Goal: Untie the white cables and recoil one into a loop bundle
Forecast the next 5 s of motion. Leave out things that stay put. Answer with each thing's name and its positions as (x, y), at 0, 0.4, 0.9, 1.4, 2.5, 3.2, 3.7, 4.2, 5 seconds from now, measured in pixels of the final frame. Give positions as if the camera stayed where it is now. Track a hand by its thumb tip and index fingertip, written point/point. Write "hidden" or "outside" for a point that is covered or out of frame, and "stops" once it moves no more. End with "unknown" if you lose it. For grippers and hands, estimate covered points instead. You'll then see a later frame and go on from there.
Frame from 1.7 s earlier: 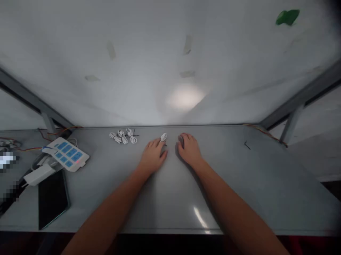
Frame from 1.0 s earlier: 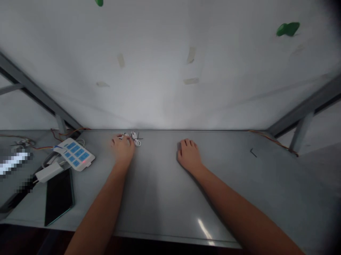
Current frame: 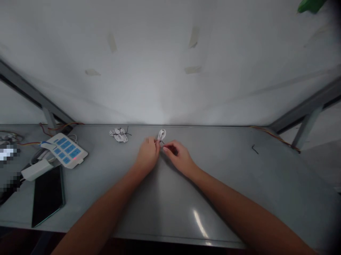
white cable: (161, 137) (167, 142) (165, 144) (166, 144) (164, 144) (163, 154) (160, 153) (156, 146) (160, 151)
black twist tie: (161, 142) (167, 143) (165, 144) hidden (168, 147) (166, 153) (164, 154) (168, 148) (169, 153)
left hand: (158, 141)/(158, 144) (166, 149)/(167, 146) (164, 149)/(163, 145) (163, 149)/(160, 139) (156, 143)/(164, 149) (167, 146)/(169, 159) (165, 146)/(166, 153) (164, 145)/(163, 145) (166, 147)/(166, 149)
right hand: (164, 148)/(164, 148) (167, 143)/(168, 147) (164, 147)/(166, 147) (165, 145)/(169, 149) (176, 153)/(170, 155) (173, 154)/(166, 157) (173, 155)/(164, 158) (174, 146)/(171, 152) (172, 154)/(169, 155)

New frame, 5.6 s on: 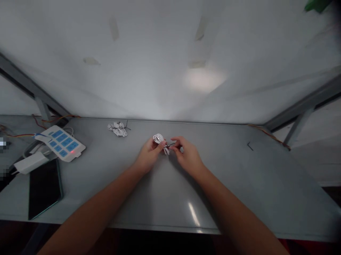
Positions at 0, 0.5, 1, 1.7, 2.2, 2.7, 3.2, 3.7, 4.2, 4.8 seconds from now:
white cable: (161, 143) (164, 145) (165, 150) (146, 140) (172, 149) (204, 129) (207, 132) stops
white cable: hidden hidden hidden hidden hidden hidden (171, 145) (173, 148) (167, 152) (173, 154)
black twist tie: (170, 145) (172, 146) (172, 148) (197, 160) (221, 161) stops
left hand: (167, 141)/(164, 141) (169, 144)/(167, 143) (171, 144)/(170, 147) (149, 133)/(148, 133) (173, 152)/(175, 144) (130, 132)/(131, 130) (168, 147)/(172, 145) (169, 149)/(176, 143) (170, 142)/(170, 143) (181, 162)/(178, 142)
right hand: (173, 147)/(170, 141) (173, 146)/(168, 149) (175, 147)/(171, 150) (206, 163)/(209, 165) (165, 148)/(162, 146) (201, 133)/(201, 130) (169, 147)/(170, 147) (173, 146)/(174, 147) stops

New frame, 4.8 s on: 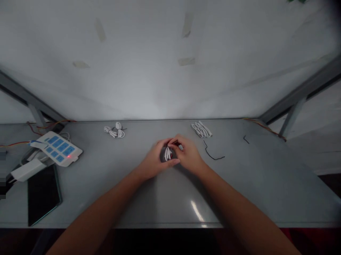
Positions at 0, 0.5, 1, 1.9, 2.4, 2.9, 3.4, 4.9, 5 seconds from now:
white cable: (168, 152) (155, 144) (149, 138) (172, 138) (193, 129) stops
white cable: (120, 130) (120, 130) (120, 130) (120, 130) (137, 128) (158, 142) (166, 143) (161, 153) (160, 154)
black twist tie: (168, 145) (163, 154) (210, 166) hidden hidden (213, 172) stops
black twist tie: hidden hidden hidden hidden (139, 133) (150, 136) (166, 142) (161, 151) (162, 150)
left hand: (177, 160)/(174, 141) (159, 139)/(159, 142) (157, 136)/(155, 136) (154, 144)/(153, 133) (138, 136)/(139, 134) (158, 141)/(160, 140) (161, 146)/(168, 143) (164, 144)/(160, 150) (165, 143)/(162, 150)
right hand: (172, 145)/(169, 148) (165, 153)/(165, 159) (204, 159)/(210, 162) (176, 141)/(173, 140) (198, 134)/(197, 130) (164, 144)/(165, 142) (167, 143)/(168, 146) (167, 151)/(166, 156) (167, 151)/(164, 156)

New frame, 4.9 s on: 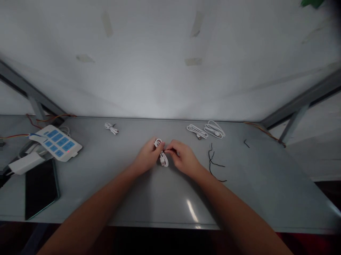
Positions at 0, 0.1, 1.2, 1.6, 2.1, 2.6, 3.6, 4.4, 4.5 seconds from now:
white cable: (161, 152) (161, 153) (164, 147) (165, 145) (190, 130) (193, 132) stops
white cable: (111, 128) (111, 128) (111, 128) (111, 128) (130, 127) (163, 144) (169, 150) (160, 142) (160, 144)
black twist tie: (163, 151) (163, 150) (198, 173) stops
black twist tie: (112, 127) (112, 127) (112, 127) (112, 127) (132, 126) (168, 143) (172, 148) (172, 147) (170, 153)
right hand: (168, 151)/(166, 155) (168, 151)/(165, 156) (186, 142)/(187, 139) (167, 144)/(164, 139) (191, 135)/(188, 133) (171, 143)/(170, 142) (172, 142)/(172, 147) (171, 148)/(170, 149) (170, 152)/(170, 154)

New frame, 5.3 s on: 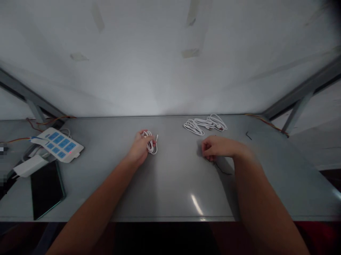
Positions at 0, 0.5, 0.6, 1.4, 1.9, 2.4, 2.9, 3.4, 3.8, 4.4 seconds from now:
white cable: (150, 142) (158, 143) (161, 143) (163, 143) (167, 144) (168, 142) (169, 142) (169, 142) (156, 129) (163, 136)
black twist tie: (208, 150) (216, 148) stops
left hand: (154, 135)/(148, 131) (160, 141)/(160, 130) (163, 140)/(163, 131) (164, 141)/(163, 136) (165, 142)/(160, 138) (166, 141)/(161, 136) (166, 141)/(162, 136) (162, 139)/(160, 138) (106, 129)/(99, 123) (120, 124)/(117, 121)
right hand: (203, 158)/(206, 158) (166, 145)/(169, 150) (162, 147)/(165, 153) (165, 141)/(164, 145) (165, 142)/(164, 141) (166, 141)/(166, 139) (168, 141)/(167, 138) (169, 139)/(169, 142) (224, 114)/(222, 117) (219, 111)/(217, 114)

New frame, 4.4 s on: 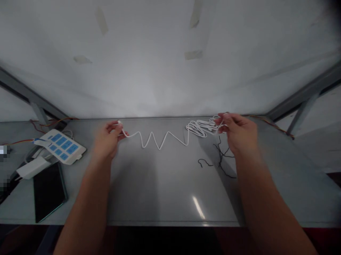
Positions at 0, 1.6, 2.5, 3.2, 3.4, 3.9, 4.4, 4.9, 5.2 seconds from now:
white cable: (166, 138) (159, 137) (163, 143) (171, 150) (173, 145) (172, 142) (173, 143) (170, 142) (170, 141)
left hand: (123, 125)/(119, 123) (168, 148)/(171, 143) unknown
right hand: (223, 113)/(221, 116) (175, 145)/(172, 145) (183, 142)/(188, 135) (171, 137)/(175, 141) (177, 134)/(181, 135) (179, 131)/(174, 136) (175, 136)/(175, 139) (209, 160)/(209, 157) (205, 162)/(204, 163)

